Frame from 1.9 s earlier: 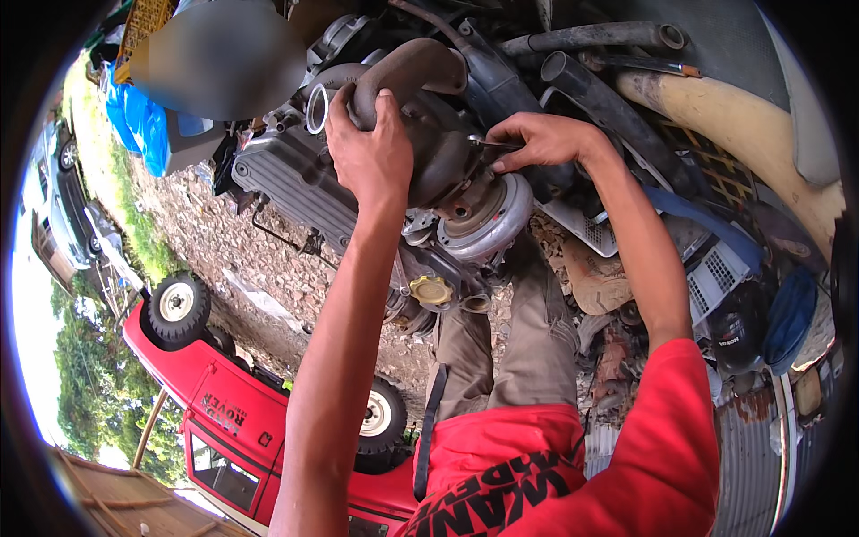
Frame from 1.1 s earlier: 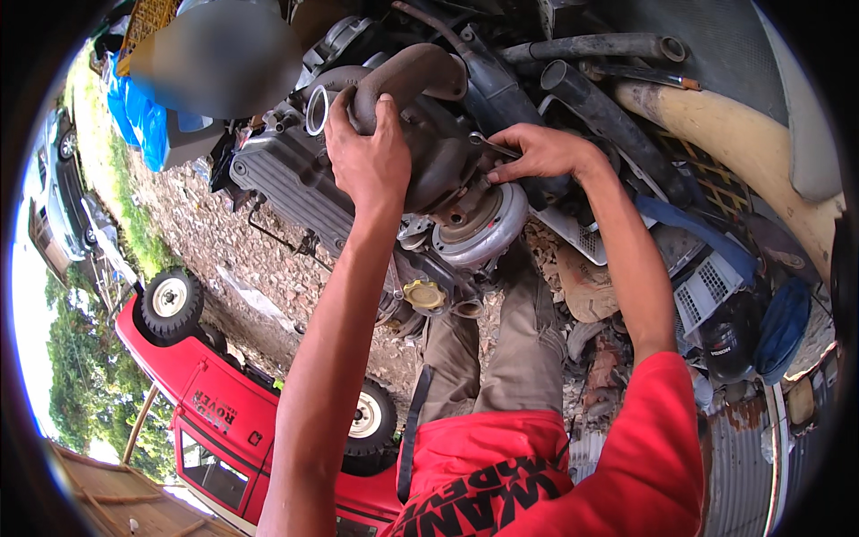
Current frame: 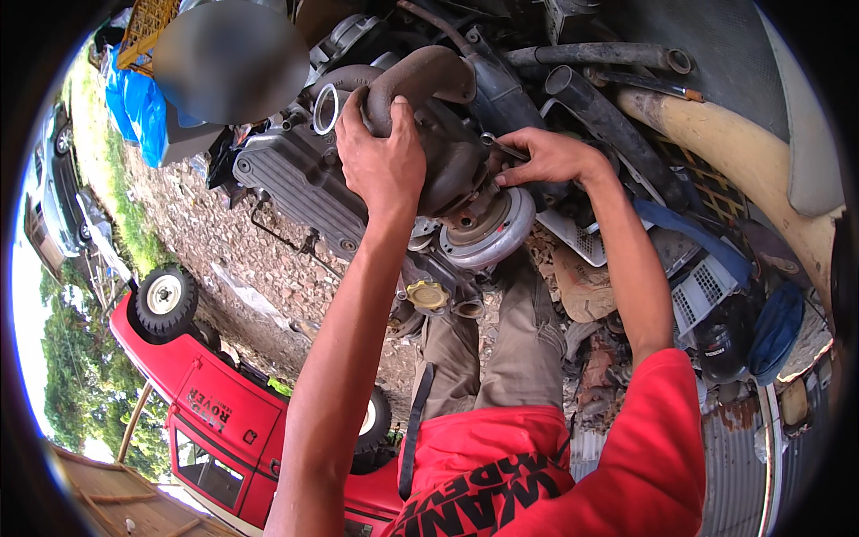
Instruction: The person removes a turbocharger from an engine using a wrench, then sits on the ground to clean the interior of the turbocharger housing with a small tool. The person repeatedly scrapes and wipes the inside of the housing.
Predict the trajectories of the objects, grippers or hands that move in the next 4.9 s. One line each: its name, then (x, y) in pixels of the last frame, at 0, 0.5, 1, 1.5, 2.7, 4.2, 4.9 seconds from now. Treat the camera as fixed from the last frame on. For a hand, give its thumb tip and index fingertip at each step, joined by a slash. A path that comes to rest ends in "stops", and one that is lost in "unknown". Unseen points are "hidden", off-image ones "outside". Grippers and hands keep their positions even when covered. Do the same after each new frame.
small silver combination wrench: (506, 148) (506, 146) (506, 147) (554, 149) (492, 302) (388, 139) (493, 293)
right hand: (498, 181)/(485, 166) (497, 180)/(487, 170) (497, 180)/(486, 170) (550, 128)/(531, 138) (466, 306)/(476, 297) (363, 157)/(388, 123) (488, 315)/(494, 287)

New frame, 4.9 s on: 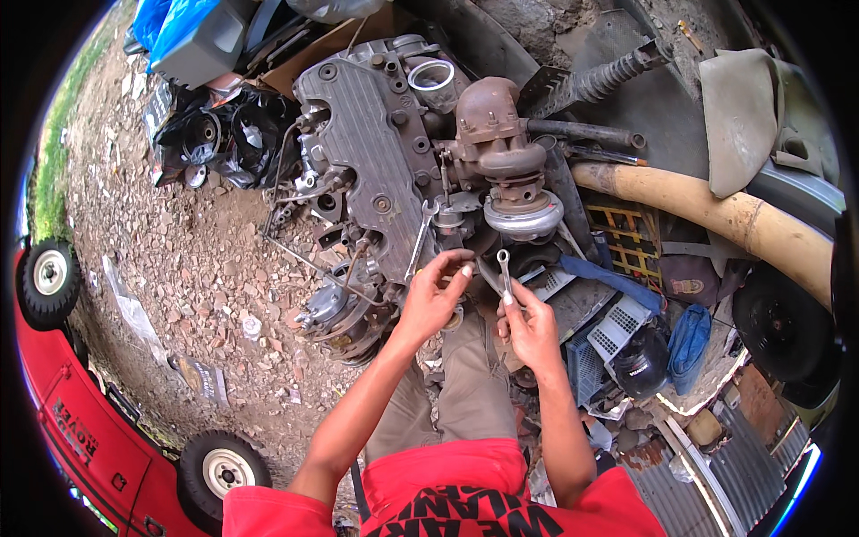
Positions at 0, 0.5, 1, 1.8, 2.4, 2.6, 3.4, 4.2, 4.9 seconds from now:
small silver combination wrench: (506, 278) (564, 220) (504, 222) (455, 179) (450, 207) (446, 209) (430, 217) hidden hidden
left hand: (469, 270)/(469, 257) (488, 227)/(477, 209) (489, 228)/(486, 206) (473, 207)/(483, 186) (479, 221)/(477, 215) (477, 225)/(481, 216) (406, 228)/(395, 214) (397, 171)/(374, 152) (485, 230)/(481, 215)
right hand: (505, 295)/(502, 277) (578, 246)/(574, 227) (520, 245)/(509, 221) (449, 179)/(461, 171) (456, 212)/(453, 202) (457, 216)/(455, 207) (439, 224)/(448, 214) (486, 203)/(505, 210) (456, 206)/(474, 221)

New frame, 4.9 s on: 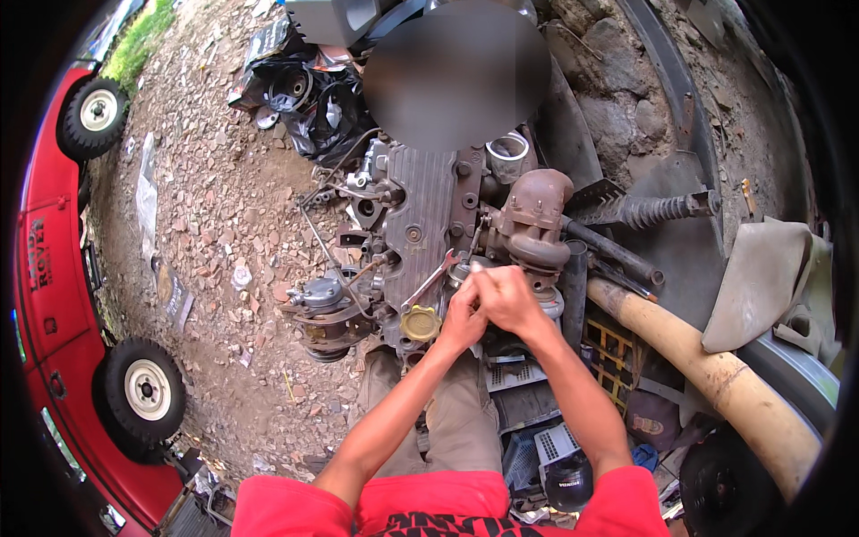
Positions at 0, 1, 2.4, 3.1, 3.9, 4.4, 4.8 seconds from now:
small silver combination wrench: hidden (497, 279) (466, 263) (480, 276) (499, 283) (477, 280) (474, 293)
left hand: (490, 300)/(493, 285) (495, 283)/(504, 268) (473, 265)/(483, 263) (485, 281)/(498, 273) (501, 287)/(512, 280) (480, 280)/(490, 272) (469, 265)/(478, 266)
right hand: (477, 267)/(485, 286) (575, 259)/(574, 263) (576, 267)/(565, 271) (575, 268)/(564, 273) (577, 268)/(564, 271) (570, 265)/(561, 270) (468, 328)/(493, 309)

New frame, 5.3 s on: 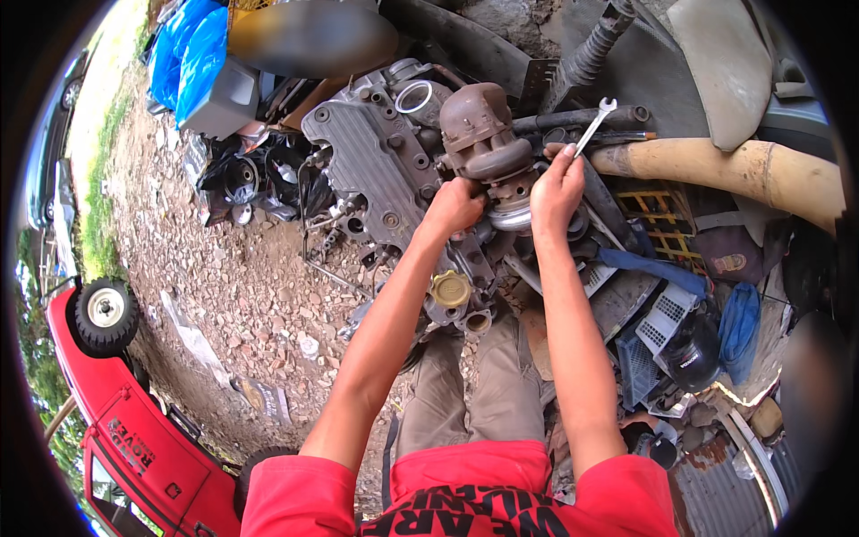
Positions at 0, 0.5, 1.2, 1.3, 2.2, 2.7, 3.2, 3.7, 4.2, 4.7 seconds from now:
small silver combination wrench: (591, 130) (597, 141) (591, 138) (594, 138) (587, 132) (624, 199) (579, 210) stops
right hand: (570, 146)/(552, 151) (572, 154)/(552, 159) (569, 152)/(549, 157) (569, 152)/(550, 157) (566, 148)/(547, 156) (601, 196)/(584, 189) (567, 211)/(556, 201) (566, 213)/(553, 202) stops

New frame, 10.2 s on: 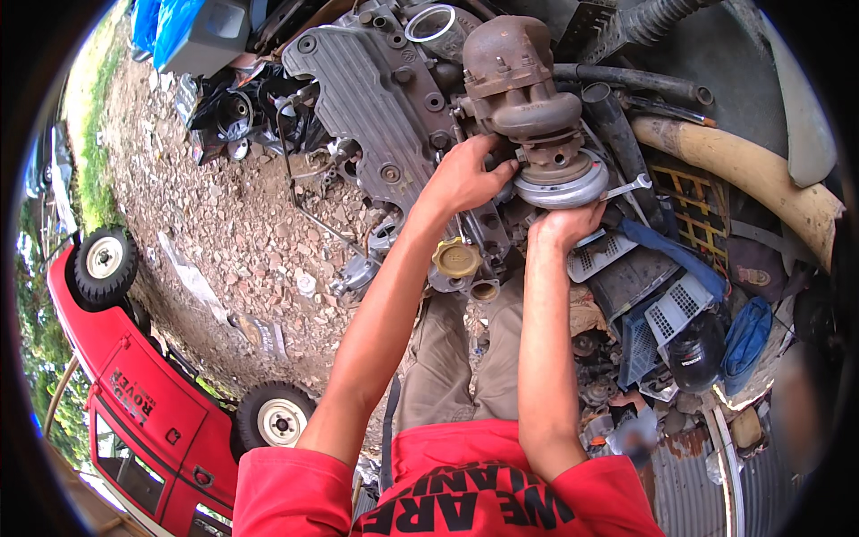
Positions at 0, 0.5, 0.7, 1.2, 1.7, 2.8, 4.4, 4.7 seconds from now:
silver turbocharger compressor housing: (562, 188) (563, 188) (564, 188) (562, 186) (564, 188) (588, 210) (506, 331) (501, 376)
small silver combination wrench: (621, 191) (622, 190) (622, 190) (623, 189) (623, 191) (647, 223) (565, 262) (566, 309)
left hand: (513, 166)/(499, 149) (516, 165)/(502, 148) (518, 168)/(506, 151) (509, 163)/(508, 150) (447, 144)/(458, 135) (434, 32)/(427, 20) (418, 308)/(483, 261) (412, 384)/(480, 309)

